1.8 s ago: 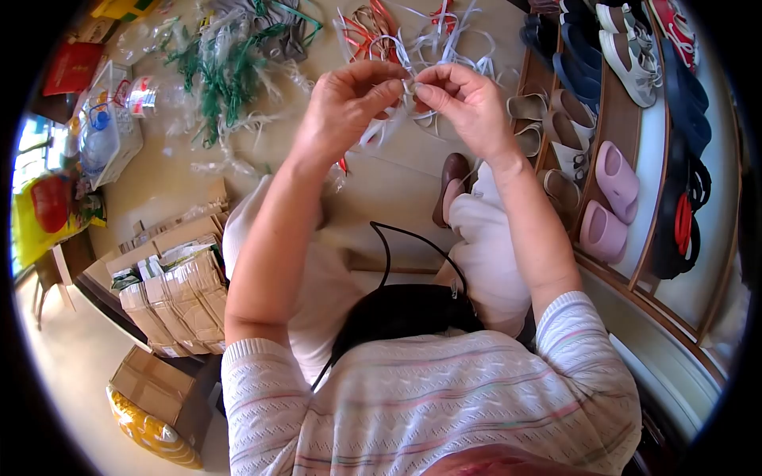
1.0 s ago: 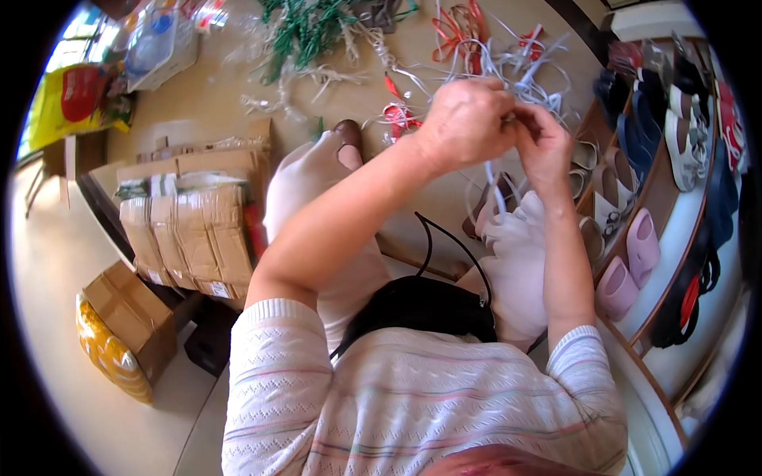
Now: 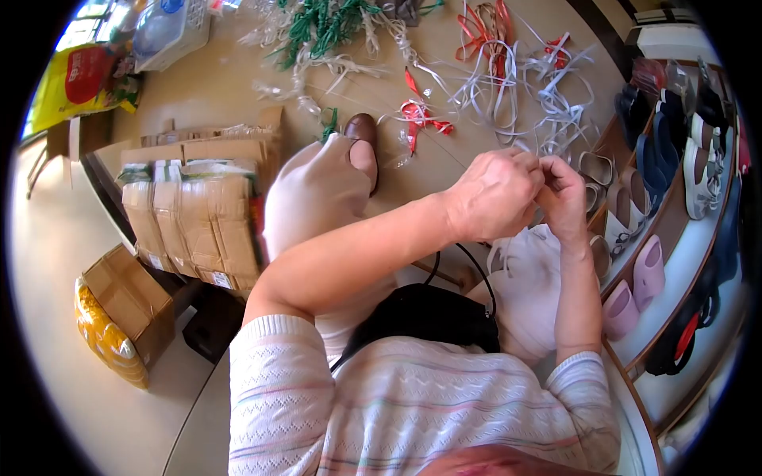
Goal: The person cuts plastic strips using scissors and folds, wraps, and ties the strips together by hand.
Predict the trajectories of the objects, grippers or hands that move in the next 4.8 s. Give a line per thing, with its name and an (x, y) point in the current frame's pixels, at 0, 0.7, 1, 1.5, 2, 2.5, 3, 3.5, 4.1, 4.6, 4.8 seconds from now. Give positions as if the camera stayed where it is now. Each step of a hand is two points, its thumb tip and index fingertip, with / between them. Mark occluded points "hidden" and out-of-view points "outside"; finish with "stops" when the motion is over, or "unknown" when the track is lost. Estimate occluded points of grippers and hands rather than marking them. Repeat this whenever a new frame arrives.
knotted bundle of white plastic strips: (536, 190) (522, 211) (561, 208) (587, 174) (618, 183) (632, 212) (647, 223) (637, 221) (632, 217) (627, 184) (618, 176)
long white plastic strip: hidden (453, 93) (439, 83) (482, 76) (556, 157) (573, 176) (570, 142) (531, 121) (499, 55) outside (538, 43)
left hand: (524, 201)/(527, 187) (424, 132)/(420, 130) (427, 94)/(424, 92) (484, 84)/(486, 82) (622, 200)/(613, 205) (538, 190)/(526, 171) (451, 66)/(432, 48) (423, 69)/(426, 53) (305, 13)/(307, 5) (433, 6)/(430, 5) (513, 58)/(509, 54)
right hand: (531, 182)/(529, 171) (530, 194)/(528, 183) (566, 209)/(565, 191) (591, 169)/(594, 151) (632, 176)/(639, 164) (682, 207)/(669, 225) (687, 212)/(672, 220) (683, 214)/(670, 220) (679, 205)/(667, 211) (639, 158)/(622, 155) (631, 151)/(611, 135)

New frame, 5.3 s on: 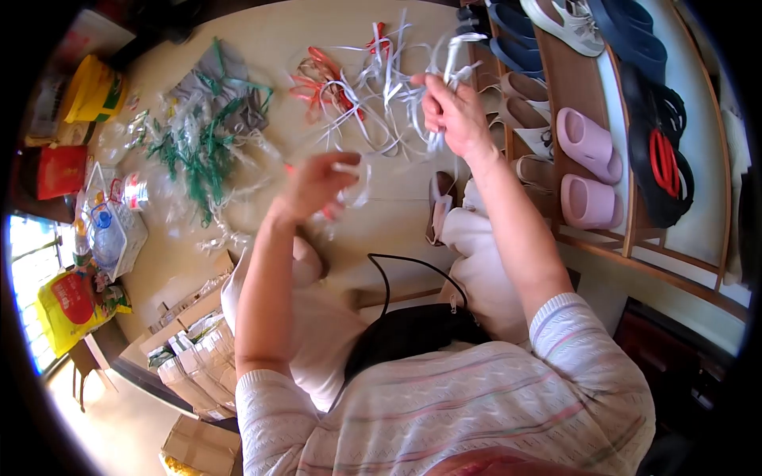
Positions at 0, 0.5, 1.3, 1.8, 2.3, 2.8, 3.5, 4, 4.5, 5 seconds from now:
knotted bundle of white plastic strips: (449, 81) (354, 136) (354, 161) (360, 136) (357, 126) (373, 136) (307, 162) (273, 157) (239, 161) (251, 156)
long white plastic strip: (357, 184) (349, 206) (317, 162) (322, 187) hidden hidden hidden hidden hidden hidden
tangled bluish-white plastic strip: (393, 74) (393, 74) (393, 74) (393, 74) (393, 74) (393, 74) (385, 80) (350, 79) (296, 47) (262, 220)
left hand: (350, 176)/(357, 171) (340, 139)/(346, 136) (303, 116)/(331, 108) (257, 110)/(274, 97) (353, 131)/(364, 140) (388, 173)/(397, 160) (329, 161)/(346, 172) (297, 152)/(314, 160) (267, 154)/(290, 150) (293, 180)/(302, 186)
right hand: (431, 78)/(415, 85) (351, 165)/(350, 179) (345, 193)/(344, 204) (357, 138)/(345, 146) (351, 151)/(346, 156) (361, 150)/(354, 158) (399, 89)/(402, 83) (374, 72)/(369, 76) outside (319, 179)/(330, 182)

